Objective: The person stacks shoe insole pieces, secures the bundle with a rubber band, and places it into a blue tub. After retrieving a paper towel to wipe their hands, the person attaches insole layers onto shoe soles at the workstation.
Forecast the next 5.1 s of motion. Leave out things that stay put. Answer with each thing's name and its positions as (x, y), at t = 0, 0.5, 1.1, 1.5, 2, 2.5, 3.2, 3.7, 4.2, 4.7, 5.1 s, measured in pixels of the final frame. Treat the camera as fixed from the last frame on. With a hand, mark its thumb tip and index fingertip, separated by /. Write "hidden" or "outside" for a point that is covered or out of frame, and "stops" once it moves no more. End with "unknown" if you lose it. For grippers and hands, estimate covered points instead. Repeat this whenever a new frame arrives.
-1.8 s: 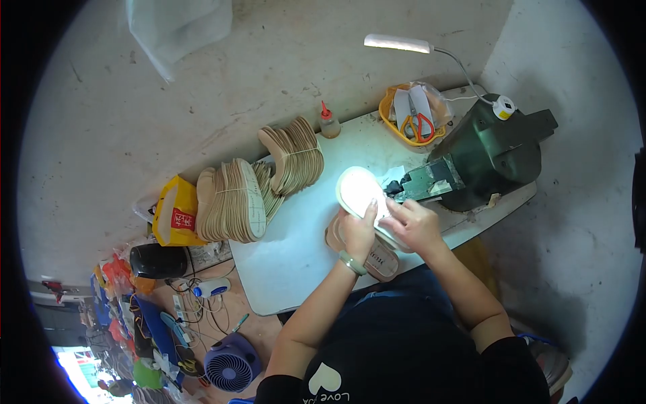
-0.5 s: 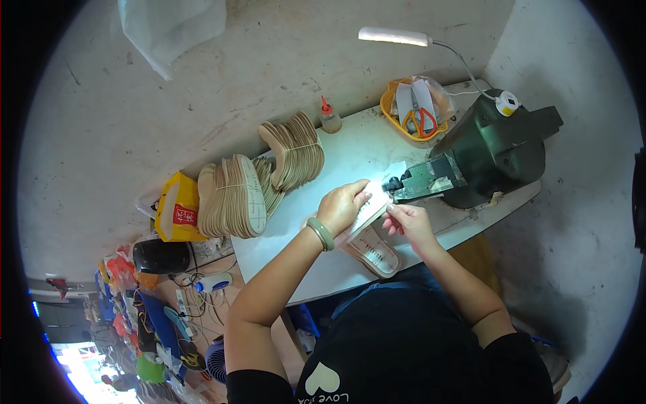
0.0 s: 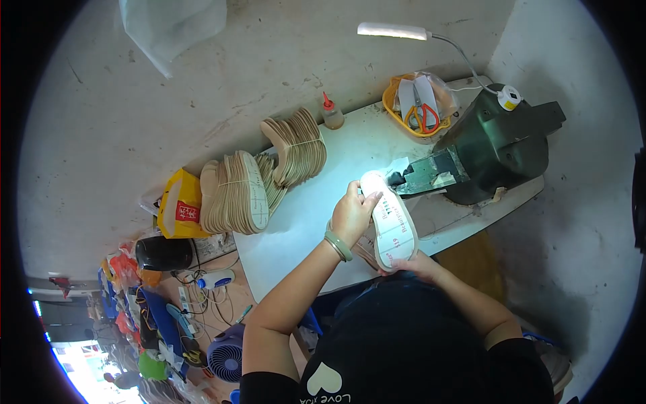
white insole with tan rim: (390, 220) (374, 196) (360, 187) (362, 205) (385, 216) (366, 197) (308, 249) stops
white insole with tan rim: (365, 250) (365, 250) (365, 250) (365, 250) (365, 250) (365, 250) (417, 272) (411, 248) (389, 192) (382, 180) (364, 178)
left hand: (377, 195)/(365, 189) (359, 167)/(340, 157) (374, 191)/(373, 175) (368, 190)/(361, 178) (375, 192)/(363, 188) (349, 171)/(345, 171) (355, 246)/(363, 243) (367, 243)/(370, 242) (378, 190)/(372, 186) (376, 176)/(375, 154) (372, 184)/(373, 179)
right hand: (392, 261)/(384, 259) (383, 230)/(376, 231) (383, 202)/(378, 215) (392, 204)/(383, 216) (397, 241)/(389, 236) (395, 220)/(386, 220) (368, 263)/(366, 245) (384, 236)/(383, 226) (399, 210)/(403, 192) (388, 208)/(383, 223) (386, 197)/(383, 211)

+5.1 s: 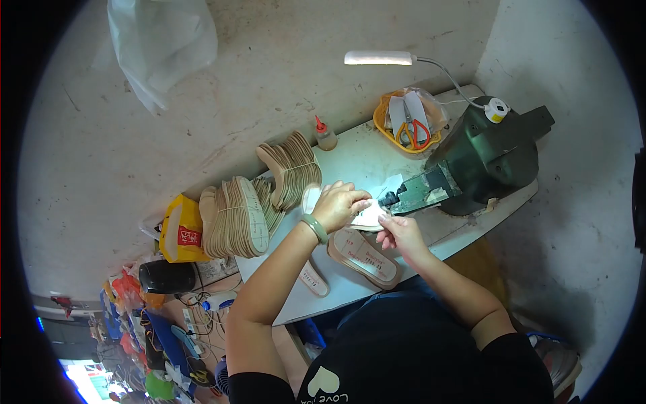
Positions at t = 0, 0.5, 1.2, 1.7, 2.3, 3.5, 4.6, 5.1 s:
white insole with tan rim: (355, 212) (367, 246) (371, 218) (366, 215) (366, 242) (314, 258) (321, 262) (321, 262)
white insole with tan rim: (364, 258) (364, 258) (364, 258) (364, 258) (364, 258) (358, 252) (377, 219) (366, 215)
left hand: (366, 206)/(367, 200) (368, 217)/(361, 206) (349, 189)/(335, 185) (372, 212)/(372, 198) (366, 216)/(355, 204) (313, 250)/(291, 245) (360, 197)/(361, 194) (372, 205)/(372, 199)
right hand: (381, 217)/(378, 230) (392, 256)/(382, 262) (384, 246)/(377, 252) (378, 222)/(376, 237) (392, 237)/(384, 247) (368, 273)/(364, 257) (404, 230)/(394, 231) (378, 220)/(371, 234)

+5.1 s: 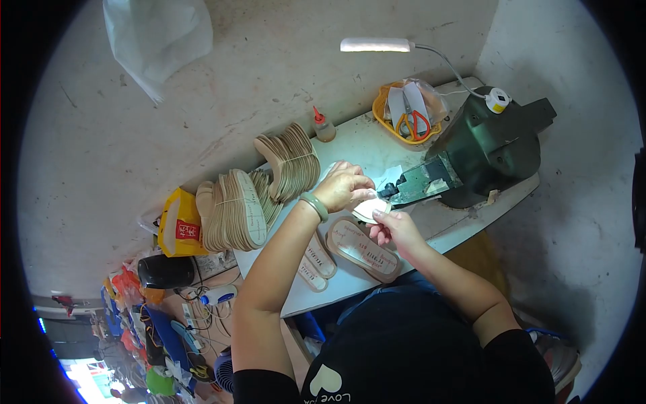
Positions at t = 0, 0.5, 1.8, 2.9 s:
white insole with tan rim: (362, 204) (359, 228) (364, 201) (361, 247)
left hand: (370, 196)/(371, 190) (367, 202)/(365, 192) (366, 202)/(369, 186) (359, 182)/(341, 188)
right hand: (377, 212)/(370, 226) (390, 220)/(382, 230) (380, 209)/(376, 223) (395, 224)/(388, 224)

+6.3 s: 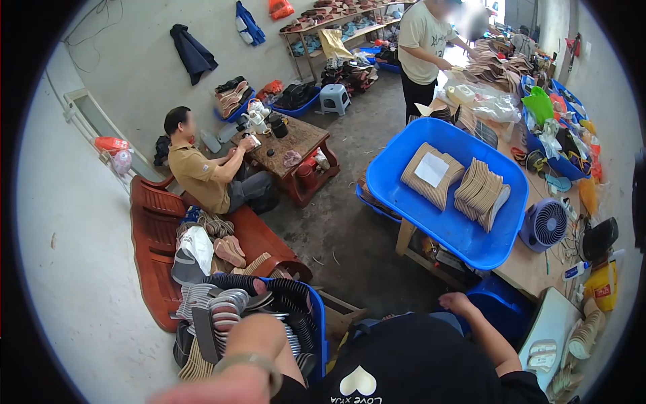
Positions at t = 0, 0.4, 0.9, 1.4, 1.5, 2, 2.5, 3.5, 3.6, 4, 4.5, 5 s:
left hand: outside (406, 320)/(414, 310) (423, 312)/(421, 310) (466, 274)/(467, 272) (477, 282)/(481, 280) (444, 271)/(442, 268) (363, 188)/(361, 189) (272, 225)/(271, 232) (267, 209)/(266, 215) (277, 192)/(276, 198) (307, 134)/(306, 140) (309, 81)/(309, 84)
right hand: (437, 301)/(437, 299) (424, 316)/(422, 314) (444, 277)/(445, 277) (477, 250)/(473, 250) (479, 244)/(476, 244) (444, 229)/(442, 229) (370, 175)/(369, 175) (316, 154)/(317, 154) (317, 155)/(319, 156) (350, 167)/(352, 168) (364, 114)/(365, 116) (348, 84)/(349, 85)

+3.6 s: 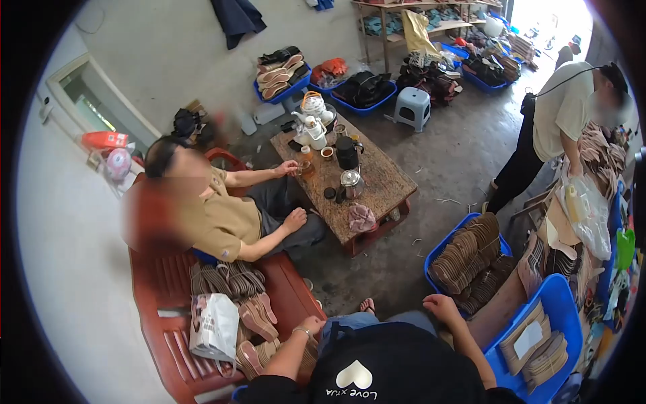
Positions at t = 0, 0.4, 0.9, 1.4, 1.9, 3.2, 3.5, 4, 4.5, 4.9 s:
left hand: (324, 322)/(320, 324) (340, 293)/(336, 296) (397, 202)/(393, 209) (415, 106)/(413, 109) (372, 103)/(370, 107) (330, 79)/(333, 82) (303, 78)/(305, 82) (304, 95)/(307, 99) (247, 123)/(252, 125) (257, 111)/(262, 112)
right hand: (426, 306)/(427, 302) (448, 289)/(448, 289) (478, 191)/(478, 193) (461, 122)/(460, 124) (447, 106)/(446, 108) (308, 67)/(309, 68) (286, 65)/(286, 67) (243, 77)/(243, 80) (197, 105)/(195, 109) (136, 138)/(136, 142)

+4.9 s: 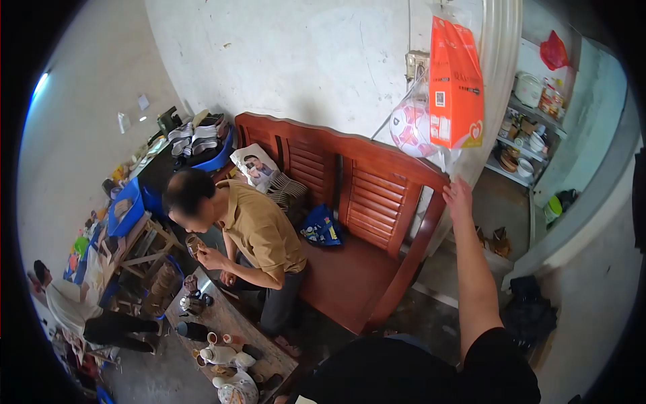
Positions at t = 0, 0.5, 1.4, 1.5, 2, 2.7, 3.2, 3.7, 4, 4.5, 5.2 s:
white paper towel: hidden (431, 204) (425, 232) (421, 231) (468, 369) hidden hidden hidden hidden hidden hidden
left hand: (296, 388)/(294, 389) (335, 357)/(331, 361) (513, 392)/(511, 386) (516, 391)/(513, 386) (463, 356)/(447, 352) outside outside outside outside outside outside
right hand: (455, 179)/(458, 179) (444, 201)/(443, 199) (436, 223)/(433, 216) (439, 224)/(435, 217) (536, 329)/(531, 334) outside outside outside outside outside outside

